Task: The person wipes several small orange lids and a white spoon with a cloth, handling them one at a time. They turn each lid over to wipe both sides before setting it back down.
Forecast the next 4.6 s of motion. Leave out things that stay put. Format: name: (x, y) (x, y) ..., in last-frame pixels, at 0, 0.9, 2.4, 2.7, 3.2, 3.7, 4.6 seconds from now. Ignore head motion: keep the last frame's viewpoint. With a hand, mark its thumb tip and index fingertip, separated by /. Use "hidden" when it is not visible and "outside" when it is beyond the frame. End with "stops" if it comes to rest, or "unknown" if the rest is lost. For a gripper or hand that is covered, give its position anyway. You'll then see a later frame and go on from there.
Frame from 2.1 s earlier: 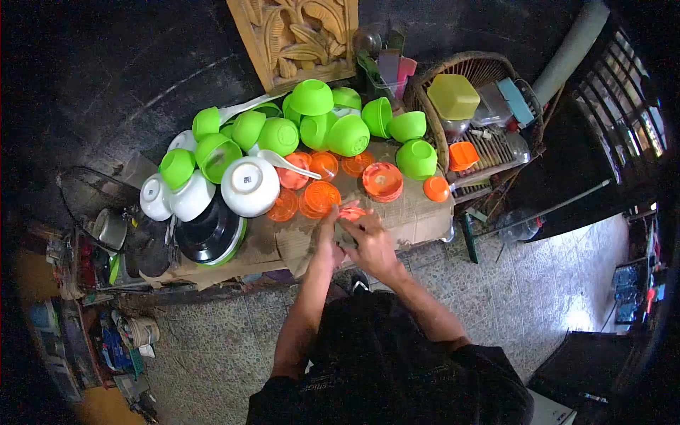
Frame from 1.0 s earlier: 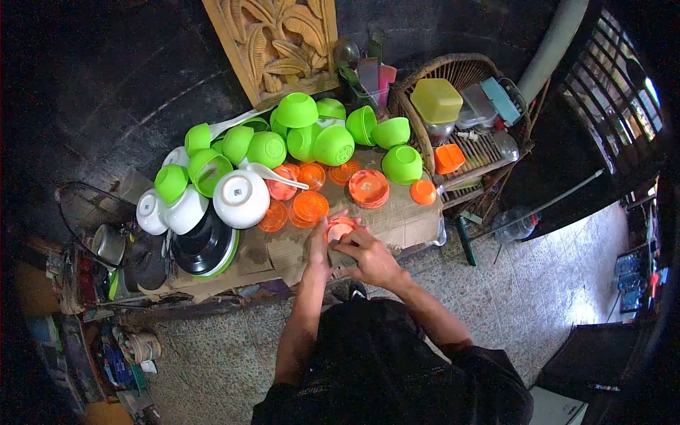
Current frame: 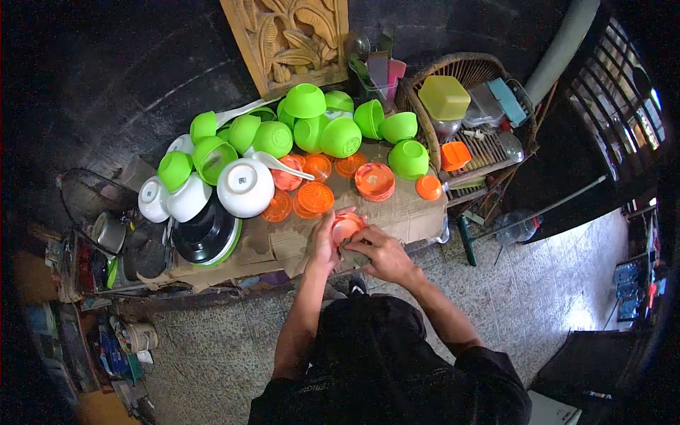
opaque orange lid: (346, 227) (346, 223) (353, 213) (353, 215) (354, 214) (352, 226) (351, 211)
grey-green cloth: (352, 256) (347, 254) (350, 239) (364, 230) (351, 241) (370, 217) (363, 242)
left hand: (329, 207)/(353, 209) (329, 206)/(354, 206) (334, 210)/(347, 203) (336, 209)/(349, 203) (335, 211)/(348, 207) (337, 212)/(350, 208) (327, 206)/(341, 200)
right hand: (363, 263)/(347, 245) (354, 260)/(342, 242) (360, 248)/(349, 225) (371, 239)/(361, 217) (358, 252)/(348, 228) (372, 228)/(370, 202) (366, 249)/(360, 226)

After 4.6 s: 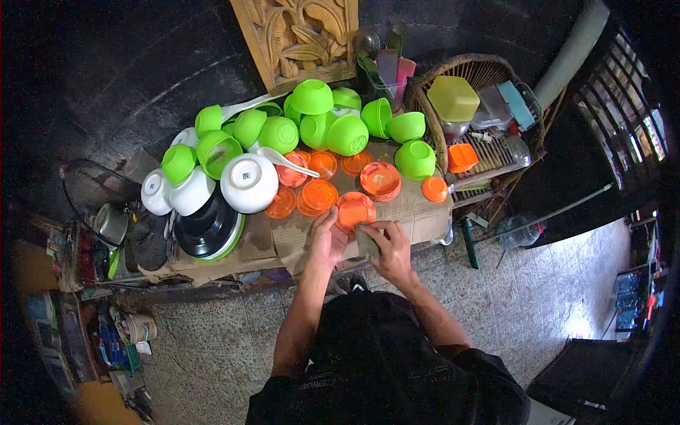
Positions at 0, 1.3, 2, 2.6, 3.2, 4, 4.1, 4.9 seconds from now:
opaque orange lid: (355, 210) (354, 223) (361, 213) (374, 186) (380, 179) stops
translucent orange lid: (320, 194) (320, 194) (320, 194) (320, 194) (320, 194) (321, 193) (317, 195) (332, 216)
grey-green cloth: (367, 242) (370, 216) (393, 224) (405, 207) (396, 217) (389, 226) (387, 227) (388, 220)
left hand: (331, 205)/(345, 198) (341, 210)/(354, 205) (340, 211)/(355, 203) (362, 208)/(373, 193) (376, 200)/(379, 184) (323, 201)/(304, 183) (319, 201)/(301, 184) (322, 215)/(319, 203)
right hand: (369, 249)/(364, 226) (377, 225)/(370, 201) (386, 225)/(391, 217) (395, 201)/(393, 201) (392, 216)/(389, 215) (384, 225)/(382, 224) (381, 226)/(379, 223) (378, 223)/(378, 216)

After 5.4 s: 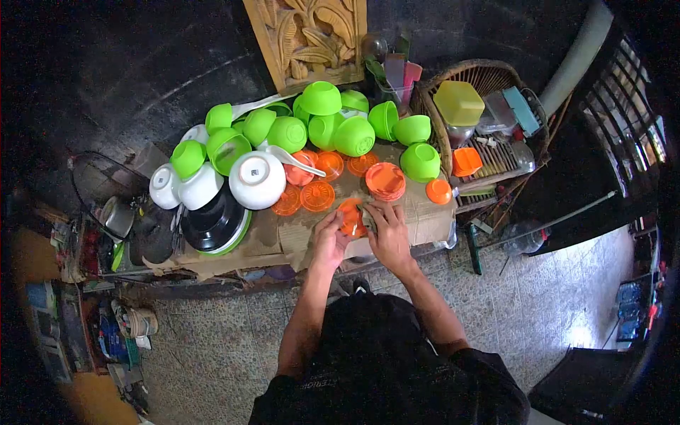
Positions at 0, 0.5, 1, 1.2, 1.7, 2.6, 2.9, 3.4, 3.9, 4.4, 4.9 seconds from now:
translucent orange lid: (352, 217) (349, 212) (313, 200) (320, 196) stops
white plastic spoon: (291, 160) (291, 160) (291, 160) (291, 160) (292, 162) (323, 210) (338, 220) (334, 219) (340, 219) stops
grey-green cloth: (368, 218) (359, 236) (361, 244) (359, 242) (328, 173) (340, 261) (386, 255) (337, 214) (355, 219) (338, 225) (347, 207)
left hand: (339, 212)/(348, 205) (334, 210)/(342, 202) (305, 191)/(296, 184) (307, 189)/(302, 183) (301, 206)/(296, 197) (323, 208)/(331, 203) (339, 225)/(344, 231) (321, 212)/(340, 238) (328, 215)/(343, 231) (331, 218)/(343, 230) (333, 216)/(342, 237)
right hand: (372, 231)/(369, 205) (364, 254)/(359, 224) (356, 250)/(352, 229) (355, 249)/(351, 228) (323, 177)/(329, 164) (331, 250)/(334, 246) (380, 247)/(379, 242) (347, 227)/(341, 203) (366, 230)/(353, 214) (345, 238)/(336, 217) (356, 210)/(351, 190)

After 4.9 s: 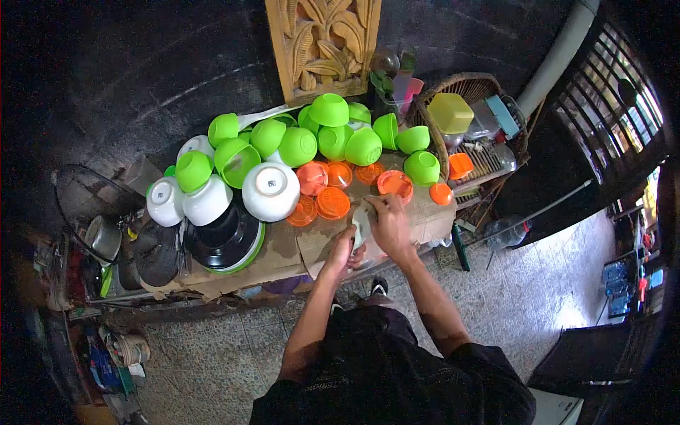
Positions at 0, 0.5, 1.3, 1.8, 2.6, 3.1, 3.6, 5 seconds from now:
white plastic spoon: (359, 228) (358, 231) (372, 228) (367, 233) (362, 220) (361, 233) (364, 222) (350, 215)
grey-green cloth: (368, 212) (364, 218) (401, 228) (370, 210) (367, 230) (362, 214) (377, 226) (393, 253)
left hand: (352, 223)/(361, 241) (349, 222)/(364, 238) (371, 229)/(373, 226) (368, 231)/(368, 218) (347, 219)/(355, 212) (350, 225)/(357, 222) (352, 219)/(362, 219) (342, 206)/(356, 200)
right hand: (376, 215)/(371, 197) (371, 229)/(368, 206) (398, 231)/(399, 222) (376, 221)/(371, 200) (376, 246)/(367, 223) (371, 225)/(363, 202) (382, 237)/(374, 217) (394, 258)/(387, 246)

